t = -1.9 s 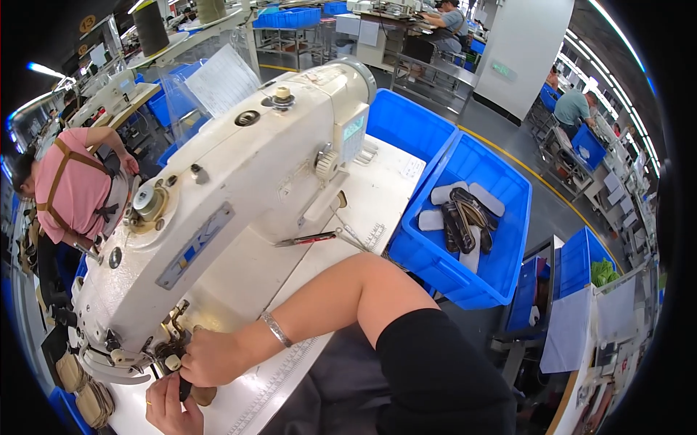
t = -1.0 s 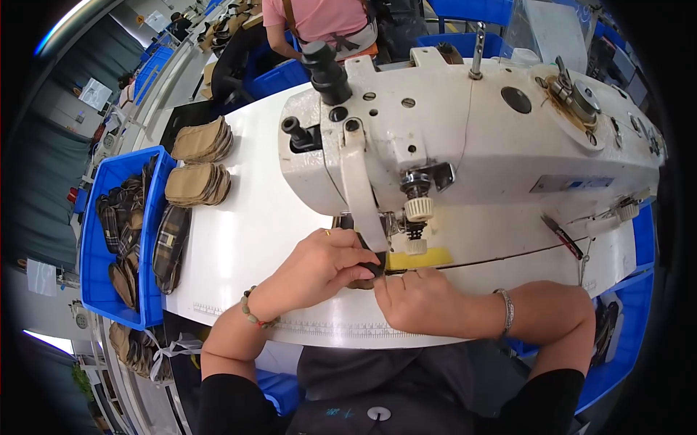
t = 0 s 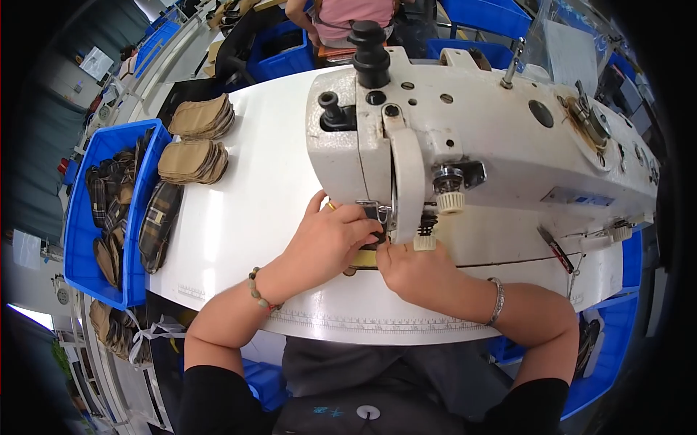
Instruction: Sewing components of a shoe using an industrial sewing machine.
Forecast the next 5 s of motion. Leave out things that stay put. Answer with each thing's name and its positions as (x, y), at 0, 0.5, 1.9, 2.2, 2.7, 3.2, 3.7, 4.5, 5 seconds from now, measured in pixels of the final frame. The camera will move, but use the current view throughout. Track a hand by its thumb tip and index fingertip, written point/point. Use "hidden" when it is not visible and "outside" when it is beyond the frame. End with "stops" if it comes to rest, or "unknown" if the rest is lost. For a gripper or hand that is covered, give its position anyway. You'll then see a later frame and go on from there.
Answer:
plaid fabric shoe piece with tan lining: (368, 231) (371, 219) (355, 206) (342, 178) (342, 172) (342, 175) (343, 175) (352, 202) (358, 216)
left hand: (367, 240)/(374, 230) (370, 231)/(376, 219) (362, 229)/(347, 234) (366, 237)/(357, 231) (363, 225)/(363, 219) (366, 230)/(362, 220) (370, 232)/(370, 212) stops
right hand: (397, 264)/(396, 253) (401, 255)/(391, 233) (392, 232)/(390, 219) (391, 235)/(390, 217) (401, 228)/(391, 218) (398, 229)/(397, 228) (404, 235)/(388, 217) (399, 261)/(384, 236) (397, 261)/(381, 237)

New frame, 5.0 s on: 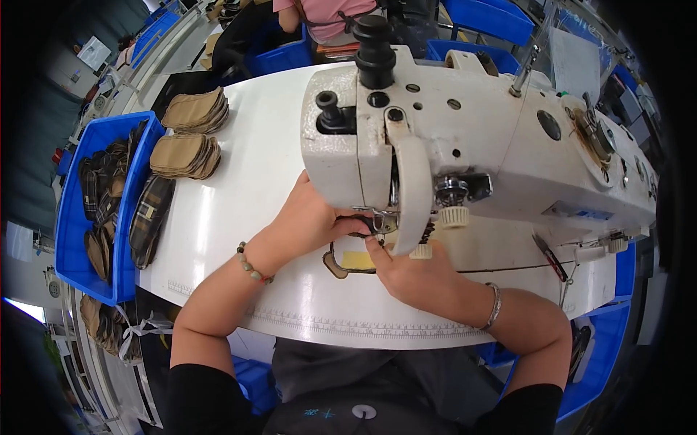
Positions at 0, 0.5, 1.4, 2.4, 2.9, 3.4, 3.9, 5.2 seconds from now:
plaid fabric shoe piece with tan lining: (351, 217) (350, 222) (343, 216) (275, 197) (281, 204) (291, 208) (291, 206) (280, 206)
left hand: (361, 236)/(365, 216) (364, 233)/(373, 207) (352, 213)/(355, 189) (357, 218)/(352, 196) (362, 218)/(359, 195) (358, 247)/(360, 230) (346, 251)/(367, 232) (347, 228)/(360, 226)
right hand: (389, 264)/(374, 240) (388, 247)/(389, 237) (382, 260)/(386, 257) (377, 264)/(378, 258) (382, 256)/(376, 241) (386, 267)/(391, 264) (387, 272)/(391, 268) (383, 257)/(389, 255)

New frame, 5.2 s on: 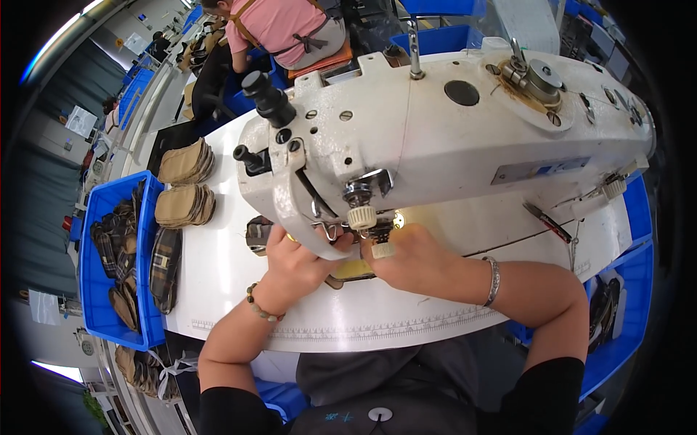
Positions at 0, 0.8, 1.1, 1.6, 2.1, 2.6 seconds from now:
plaid fabric shoe piece with tan lining: (270, 235) (310, 250) (305, 252) (308, 256) stops
left hand: (334, 242)/(345, 238) (316, 225)/(326, 213) (329, 241)/(340, 234) (349, 245)/(353, 236) (342, 247)/(354, 237) (342, 246)/(345, 239)
right hand: (378, 261)/(384, 258) (373, 263)/(361, 253) (375, 263)/(370, 256) (382, 253)/(373, 248) (384, 263)/(367, 246) (385, 261)/(368, 241)

